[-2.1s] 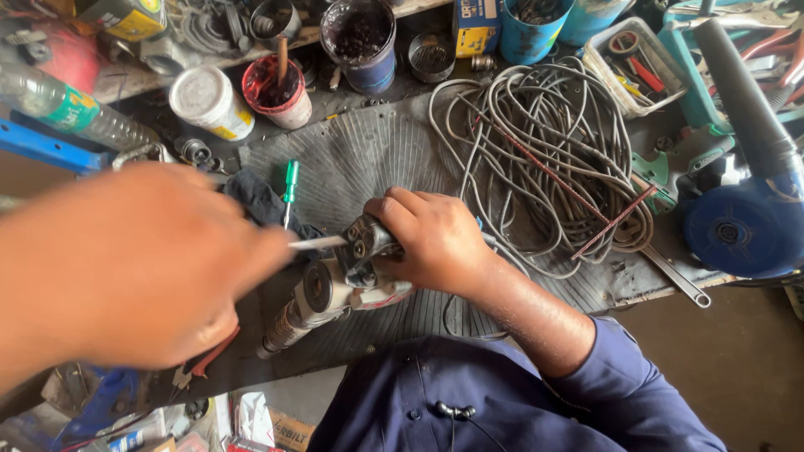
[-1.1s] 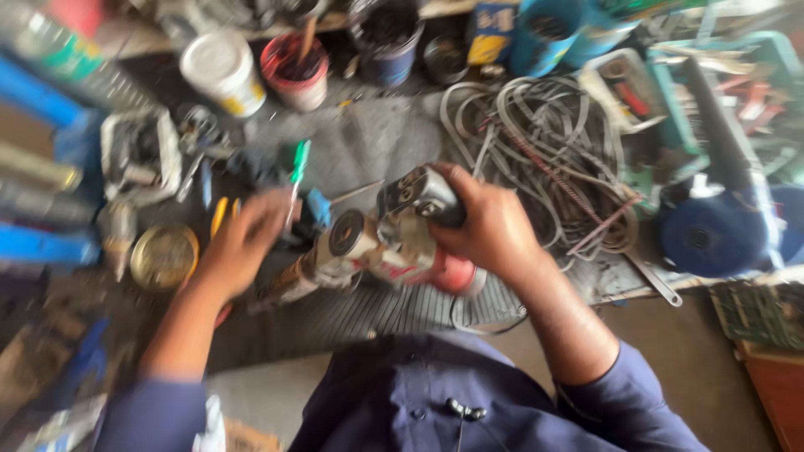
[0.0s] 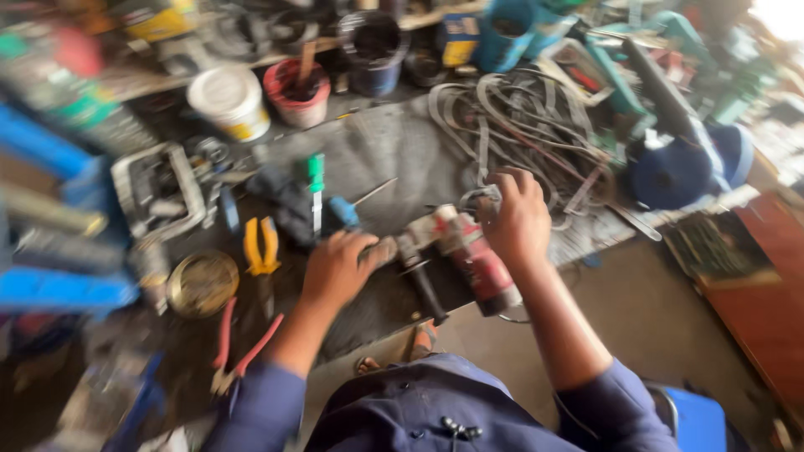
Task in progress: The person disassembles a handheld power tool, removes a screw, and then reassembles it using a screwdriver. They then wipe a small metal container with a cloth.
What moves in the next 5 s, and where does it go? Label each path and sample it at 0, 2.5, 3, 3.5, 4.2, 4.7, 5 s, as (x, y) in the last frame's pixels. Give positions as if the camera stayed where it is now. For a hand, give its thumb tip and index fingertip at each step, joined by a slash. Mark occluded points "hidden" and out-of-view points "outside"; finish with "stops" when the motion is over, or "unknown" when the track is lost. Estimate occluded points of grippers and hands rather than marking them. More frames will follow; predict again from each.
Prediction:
red rotary hammer drill: (455, 249) (450, 232) stops
left hand: (387, 246)/(376, 238) (677, 418)/(651, 402) outside outside outside (395, 436)/(395, 424) (405, 432)/(403, 421)
right hand: (463, 215)/(476, 181) (635, 249)/(620, 246) (619, 244)/(616, 235) (572, 161)/(561, 170) (504, 229)/(501, 207) (495, 305)/(494, 257) (494, 308)/(491, 258)

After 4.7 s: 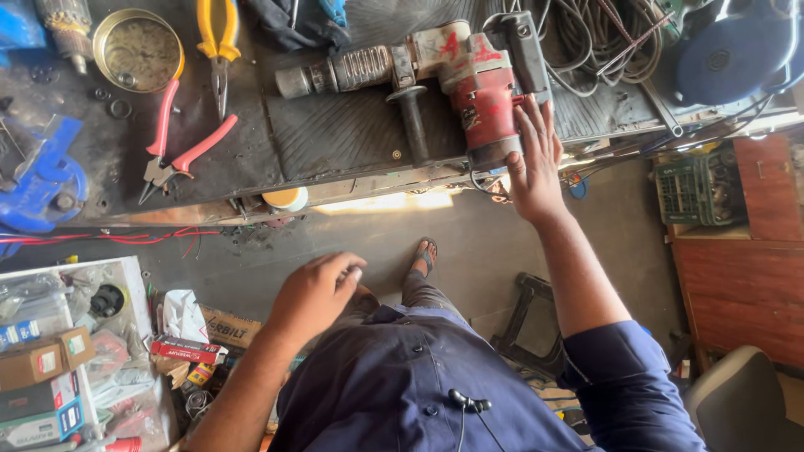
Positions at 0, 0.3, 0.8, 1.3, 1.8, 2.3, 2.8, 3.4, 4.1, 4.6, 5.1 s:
round shallow metal tin: (137, 51) (137, 51) (137, 51) (137, 51) (137, 51) (137, 51) (137, 51) (137, 51) (125, 28) outside (289, 68)
left hand: (355, 274)/(358, 264) (367, 277)/(367, 267) (357, 299)/(355, 287) (330, 312)/(327, 296) (336, 322)/(330, 302) (299, 294)/(274, 262) (299, 293)/(291, 267) (278, 180)/(280, 163) (170, 48)/(162, 51) outside/(28, 7) (221, 100)/(224, 94)
right hand: (505, 144)/(516, 95) (504, 146)/(513, 95) (449, 156)/(482, 98) (429, 127)/(470, 88) (422, 141)/(464, 61) (422, 145)/(463, 59) (433, 138)/(465, 69) (458, 135)/(504, 62) (464, 130)/(503, 66) (349, 112)/(363, 54) (375, 71)/(319, 74)

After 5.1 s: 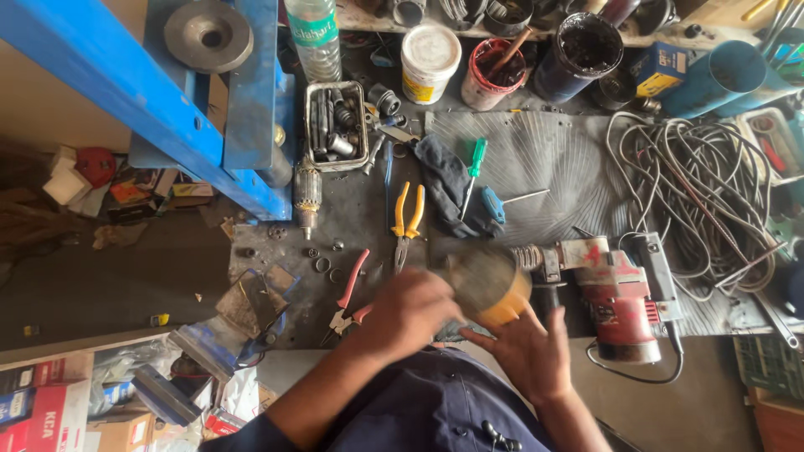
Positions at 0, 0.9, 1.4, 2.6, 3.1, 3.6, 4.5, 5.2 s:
round shallow metal tin: (487, 286) (575, 310) (548, 282) hidden (498, 238) (534, 261) (540, 285) (509, 288)
black cloth: (454, 188) (463, 196) (352, 197) (461, 272) (457, 262) (379, 280) (367, 262) (448, 310)
left hand: (444, 314)/(452, 314) (466, 178)/(457, 173) (315, 196)/(344, 166) (504, 353)/(502, 278) (531, 350)/(507, 266) (409, 283)/(414, 268) (407, 241)/(392, 225) (462, 265)/(454, 272)
right hand: (561, 306)/(500, 283) (644, 291)/(564, 259) (614, 252)/(522, 235) (507, 216)/(454, 214) (518, 241)/(489, 222) (580, 226)/(516, 216) (593, 249)/(520, 240) (554, 266)/(503, 244)

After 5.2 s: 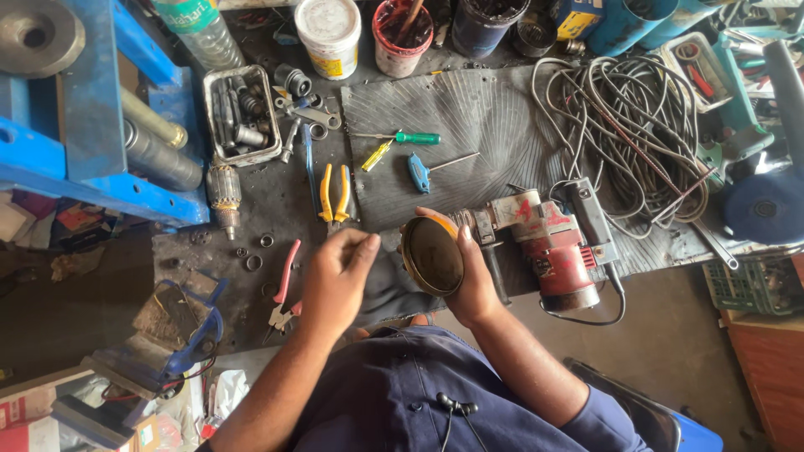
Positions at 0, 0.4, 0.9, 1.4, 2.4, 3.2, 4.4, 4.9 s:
round shallow metal tin: (432, 255) (440, 241) (424, 248) (424, 241) (389, 244) (369, 249) (382, 234) (387, 248)
black cloth: (383, 286) (400, 243) (380, 249) (388, 247) (366, 252) (294, 247) (350, 260) (374, 258)
left hand: (376, 239)/(375, 247) (439, 286)/(425, 235) (396, 296)/(413, 286) (408, 304)/(403, 235) (395, 329)/(378, 254) (300, 258)/(301, 232) (344, 271)/(338, 237) (358, 286)/(363, 235)
right hand: (466, 226)/(419, 211) (460, 231)/(415, 211) (452, 217)/(406, 210) (439, 207)/(396, 209) (404, 212)/(357, 218) (393, 220)/(360, 210) (396, 230)/(375, 215) (409, 221)/(379, 213)

